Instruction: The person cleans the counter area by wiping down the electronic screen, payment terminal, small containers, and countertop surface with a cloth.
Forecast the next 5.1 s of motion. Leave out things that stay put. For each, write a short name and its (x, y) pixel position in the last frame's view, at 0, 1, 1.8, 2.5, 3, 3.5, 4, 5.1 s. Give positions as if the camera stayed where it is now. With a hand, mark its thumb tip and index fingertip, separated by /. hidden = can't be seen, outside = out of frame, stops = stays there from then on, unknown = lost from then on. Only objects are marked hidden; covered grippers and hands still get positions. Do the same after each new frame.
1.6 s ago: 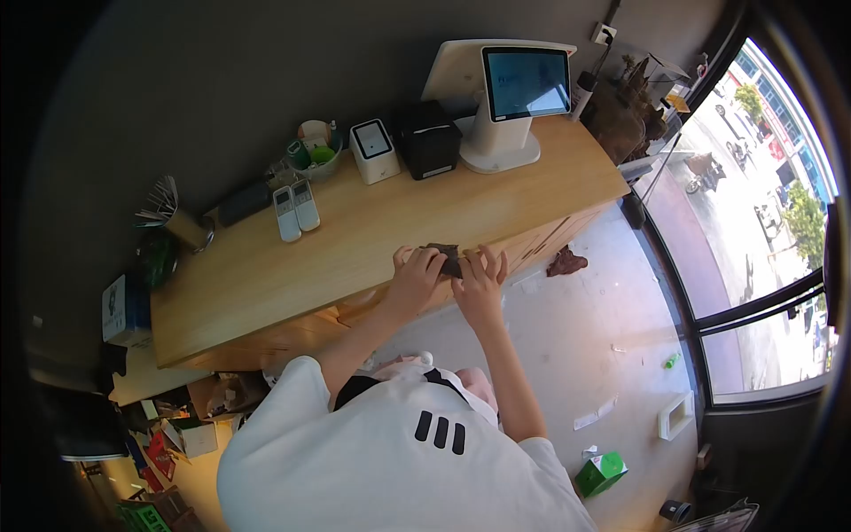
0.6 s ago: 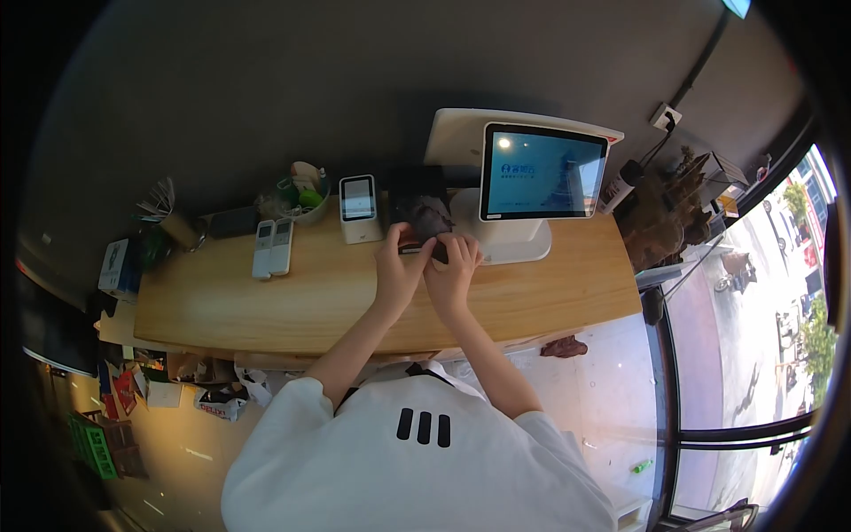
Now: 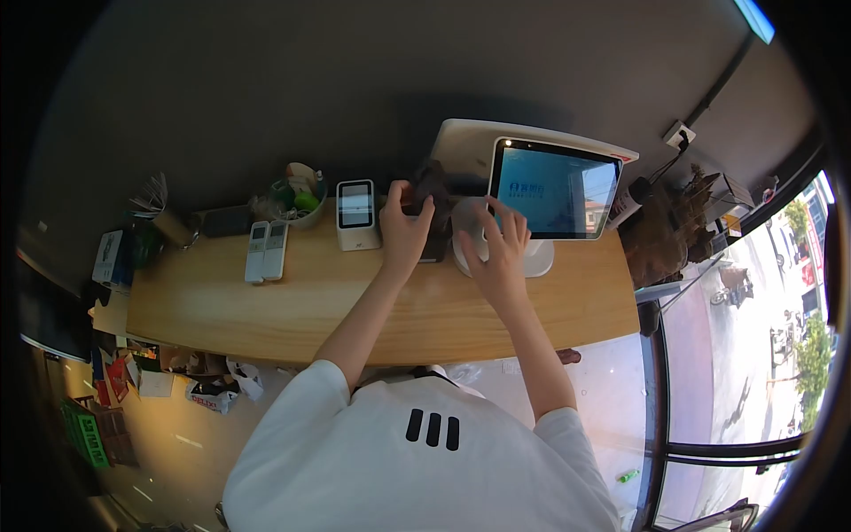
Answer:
dark gray cleaning cloth: (427, 186) (458, 150) (459, 143) (463, 133) (463, 130) (460, 147) (462, 155) (462, 172)
left hand: (432, 199)/(419, 191) (471, 155)/(459, 155) (474, 162)/(474, 153) (475, 154)/(476, 146) (474, 149)/(476, 138) (469, 160)/(462, 157) (463, 162)/(458, 160) (457, 163)/(449, 162)
right hand: (462, 238)/(474, 204) (499, 137)/(507, 124) (496, 139)/(507, 123) (502, 134)/(506, 125) unknown

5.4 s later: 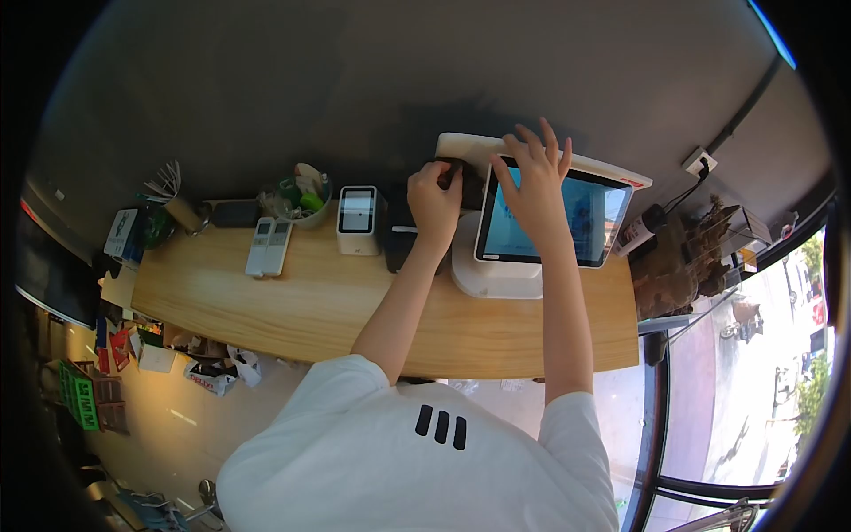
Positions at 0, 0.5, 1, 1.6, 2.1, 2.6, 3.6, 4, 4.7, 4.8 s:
dark gray cleaning cloth: (463, 180) (458, 182) (473, 199) (444, 196) (445, 192) (470, 169) (468, 191) (464, 201) (467, 192) (470, 191)
left hand: (458, 169)/(449, 168) (466, 187)/(464, 185) (476, 199)/(475, 195) (429, 182)/(423, 183) (433, 178)/(431, 177) (459, 153)/(454, 150) (463, 183)/(460, 183) (449, 183)/(448, 181) (455, 173)/(450, 172) (457, 168)/(452, 167)

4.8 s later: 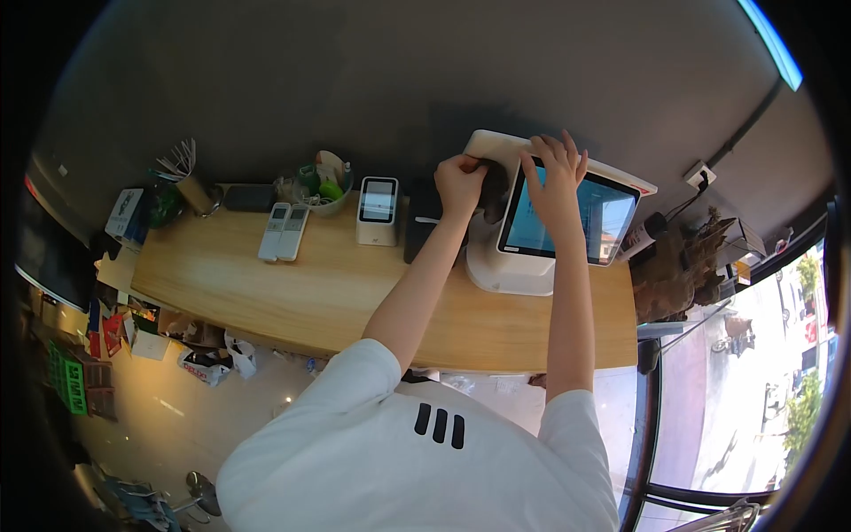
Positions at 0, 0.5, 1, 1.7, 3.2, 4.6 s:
dark gray cleaning cloth: (493, 188) (489, 144) (462, 249) (460, 269) (386, 280) (397, 207)
black receipt printer: (423, 221) (423, 221) (423, 221) (423, 221) (434, 224) (451, 263)
left hand: (483, 166)/(477, 164) (476, 115)/(470, 113) (458, 230)/(455, 223) (458, 259)/(456, 251) (371, 274)/(368, 264) (386, 193)/(382, 186)
right hand: (522, 157)/(533, 141) (545, 160)/(553, 136) (501, 249)/(512, 228) (465, 280)/(483, 265) (463, 222)/(469, 221) (475, 280)/(484, 263)

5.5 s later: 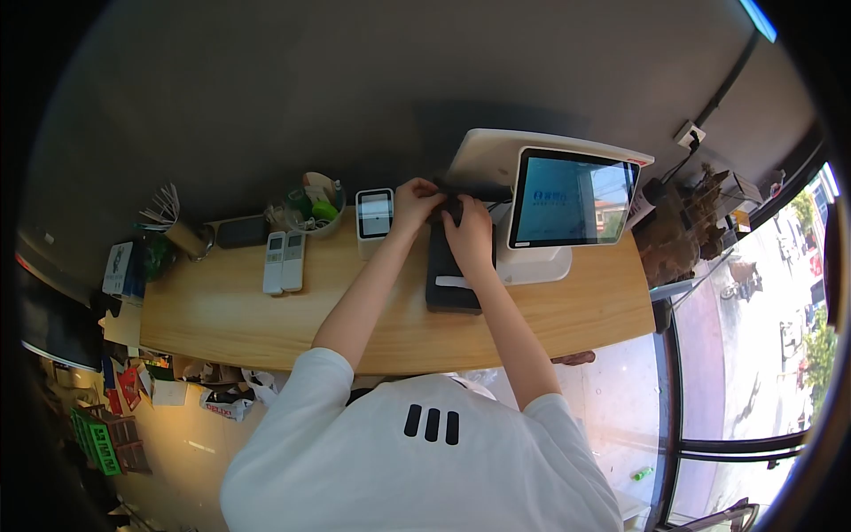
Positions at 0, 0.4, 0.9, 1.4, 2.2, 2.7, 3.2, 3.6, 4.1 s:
dark gray cleaning cloth: (449, 205) (453, 198) (450, 188) (451, 195) (435, 193) (437, 192) (471, 161) (455, 194) (480, 166)
left hand: (444, 194)/(436, 189) (448, 191)/(442, 188) (437, 195)/(433, 190) (422, 197)/(418, 195) (414, 201)/(413, 198) (413, 208)/(413, 206) (414, 218)/(413, 216) (415, 224)/(415, 220) (394, 223)/(394, 220)
right hand: (447, 213)/(460, 196) (447, 205)/(462, 194) (452, 186)/(460, 187) (468, 181)/(472, 180) (449, 172)/(453, 170) (453, 176)/(453, 175) (471, 155)/(474, 161) (474, 183)/(478, 183) (477, 167)/(486, 167)

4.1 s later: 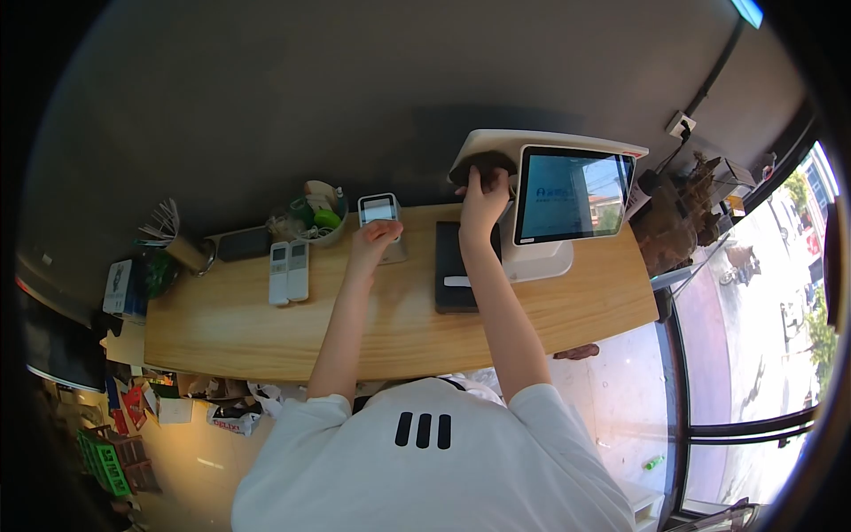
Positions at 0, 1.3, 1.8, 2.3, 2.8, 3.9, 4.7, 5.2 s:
dark gray cleaning cloth: (481, 166) (418, 204) (447, 150) (397, 206) (446, 206) (476, 180) (416, 224) (432, 224)
left hand: (399, 227)/(399, 224) (392, 253)/(390, 248) unknown
right hand: (479, 168)/(487, 167) (436, 183)/(438, 185) (466, 126)/(468, 132) (402, 187)/(413, 184) (459, 194)/(462, 191) (478, 171)/(485, 172) (418, 206)/(427, 203) (438, 206)/(445, 202)

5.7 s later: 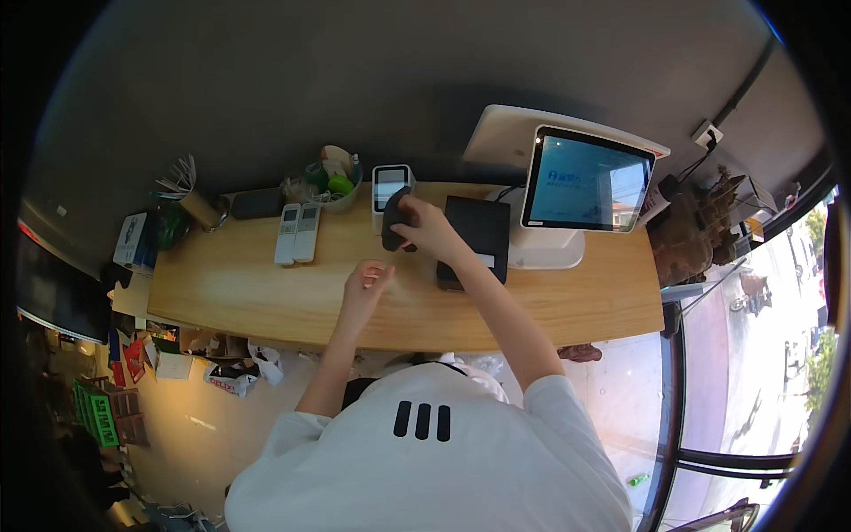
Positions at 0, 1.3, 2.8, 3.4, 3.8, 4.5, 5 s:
dark gray cleaning cloth: (395, 221) (374, 277) (376, 286) (375, 277) (355, 235) (383, 282) (398, 287)
black receipt printer: (476, 239) (464, 198) (404, 214) stops
left hand: (391, 271)/(383, 266) (444, 213)/(429, 205) (366, 273)/(361, 269) (367, 245)/(363, 242) (340, 201)/(336, 197) (350, 295)/(348, 286) (358, 296)/(355, 283)
right hand: (396, 228)/(398, 214) (485, 214)/(483, 216) (400, 274)/(399, 264) (404, 249)/(408, 244) (395, 213)/(400, 207) (431, 282)/(434, 271) (463, 307)/(470, 307)

